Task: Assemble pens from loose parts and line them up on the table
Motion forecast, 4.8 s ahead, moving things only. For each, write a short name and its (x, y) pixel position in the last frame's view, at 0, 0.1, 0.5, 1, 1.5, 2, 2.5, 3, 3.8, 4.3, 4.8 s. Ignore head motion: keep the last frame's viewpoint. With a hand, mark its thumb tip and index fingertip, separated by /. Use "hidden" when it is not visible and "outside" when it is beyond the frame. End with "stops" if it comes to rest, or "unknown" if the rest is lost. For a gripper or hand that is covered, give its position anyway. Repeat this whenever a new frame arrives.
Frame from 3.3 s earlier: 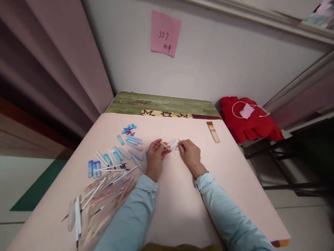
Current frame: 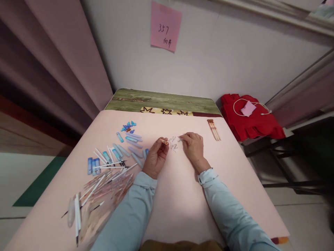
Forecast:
peach pen barrel with brown end: (165, 142) (164, 142) (165, 142) (165, 142) (165, 141) (169, 146) (170, 146) (170, 148) (169, 150) (167, 145) (164, 143)
left hand: (161, 141)/(162, 140) (161, 141)/(162, 140) (161, 141)/(161, 139) (162, 141)/(161, 139) (162, 141)/(162, 139) (171, 145)/(170, 142) (172, 143)/(170, 144) (173, 145)/(171, 145) (173, 146)/(172, 148) (167, 144)/(166, 142) (161, 143)/(162, 139)
right hand: (184, 140)/(180, 138) (183, 140)/(180, 139) (185, 139)/(183, 140) (181, 139)/(180, 138) (180, 139)/(179, 138) (174, 141)/(174, 143) (175, 141)/(174, 144) (173, 144)/(174, 147) (184, 142)/(182, 144) (181, 140)/(183, 138) (173, 146)/(175, 142)

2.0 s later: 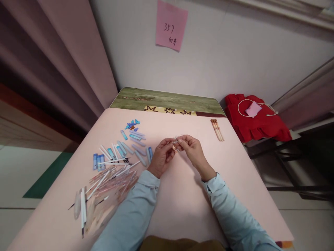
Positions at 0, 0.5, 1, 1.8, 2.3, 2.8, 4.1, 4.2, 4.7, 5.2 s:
left hand: (174, 143)/(174, 140) (175, 142)/(173, 142) (177, 143)/(174, 143) (176, 145)/(175, 147) (170, 142)/(169, 140) (165, 141)/(165, 137) (172, 142)/(168, 141) (172, 142)/(168, 140) stops
right hand: (178, 140)/(178, 141) (178, 139)/(177, 143) (176, 143)/(177, 145) (187, 141)/(185, 143) (184, 138)/(186, 137) (176, 145)/(178, 141) (176, 142)/(179, 142) (177, 142)/(179, 141) (177, 142)/(176, 143) (176, 143)/(174, 144)

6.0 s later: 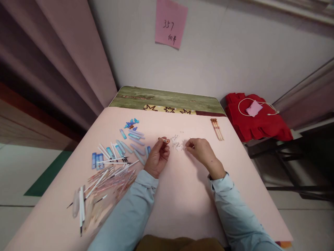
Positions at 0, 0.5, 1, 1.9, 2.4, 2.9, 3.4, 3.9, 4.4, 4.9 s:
left hand: (163, 138)/(164, 139) (163, 139)/(166, 138) (161, 140)/(162, 139) (168, 139)/(168, 138) (173, 142)/(169, 137) (167, 139)/(168, 138) (163, 140)/(165, 136) stops
right hand: (188, 148)/(187, 148) (184, 148)/(183, 148) (185, 149)/(184, 149) (179, 140)/(175, 146) (174, 143)/(173, 149) (177, 141)/(178, 144) (184, 137)/(181, 137) (190, 138)/(190, 136) (189, 146)/(185, 145) (198, 140)/(196, 141)

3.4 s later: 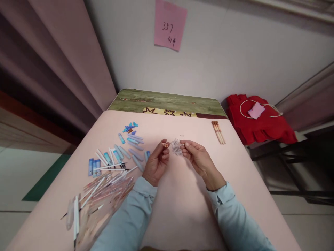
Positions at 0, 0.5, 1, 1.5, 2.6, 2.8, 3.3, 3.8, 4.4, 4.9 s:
peach pen barrel with brown end: (165, 145) (165, 144) (166, 144) (166, 144) (163, 143) (161, 145) (169, 146) (173, 148) (170, 146) (165, 145)
left hand: (163, 145)/(165, 141) (162, 145)/(165, 141) (162, 145)/(164, 143) (162, 145)/(164, 143) (161, 143)/(163, 141) (160, 144)/(163, 139) (165, 145)/(167, 142) (172, 147)/(173, 145) (167, 146)/(169, 144) (162, 145)/(165, 143)
right hand: (184, 143)/(182, 143) (191, 143)/(191, 140) (189, 151)/(186, 149) (199, 145)/(197, 145) (184, 154)/(183, 156) (185, 154)/(184, 157) (183, 151)/(182, 150) (183, 152)/(181, 153) (186, 145)/(189, 145) (187, 147)/(183, 146)

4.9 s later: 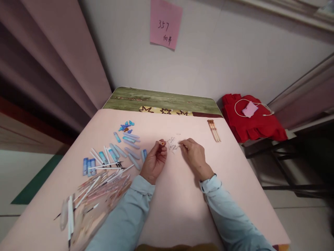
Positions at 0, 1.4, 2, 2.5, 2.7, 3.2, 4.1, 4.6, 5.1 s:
peach pen barrel with brown end: (162, 143) (167, 145) (171, 149) (163, 143) (163, 144) (162, 143) (157, 143) (157, 142) (154, 141)
cream pen section with refill: hidden hidden hidden (192, 147) (189, 144) (178, 148) (174, 149) stops
left hand: (159, 143)/(161, 142) (167, 144)/(168, 143) (170, 147)/(172, 147) (160, 143)/(161, 140) (160, 143)/(161, 140) (159, 143)/(161, 140) (160, 143)/(160, 142) (163, 143)/(164, 143) (158, 141)/(158, 141)
right hand: (183, 146)/(179, 144) (175, 148)/(176, 143) (172, 154)/(174, 150) (194, 149)/(199, 150) (194, 147)/(195, 149) (182, 151)/(180, 150) (175, 150)/(175, 151) (173, 149)/(173, 153) (176, 152)/(176, 150)

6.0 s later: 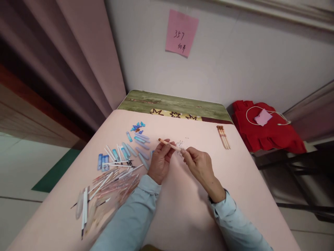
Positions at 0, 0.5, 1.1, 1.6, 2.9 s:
cream pen section with refill: (178, 149) (181, 151) (177, 153) (177, 153) (178, 156)
left hand: (170, 144)/(167, 141) (171, 145)/(170, 144) (171, 144)/(172, 147) (173, 146)/(175, 148) (178, 149)/(180, 153)
right hand: (182, 151)/(184, 160) (181, 152)/(185, 155) (181, 151)/(179, 163) (178, 156)/(179, 161) (177, 160)/(181, 166)

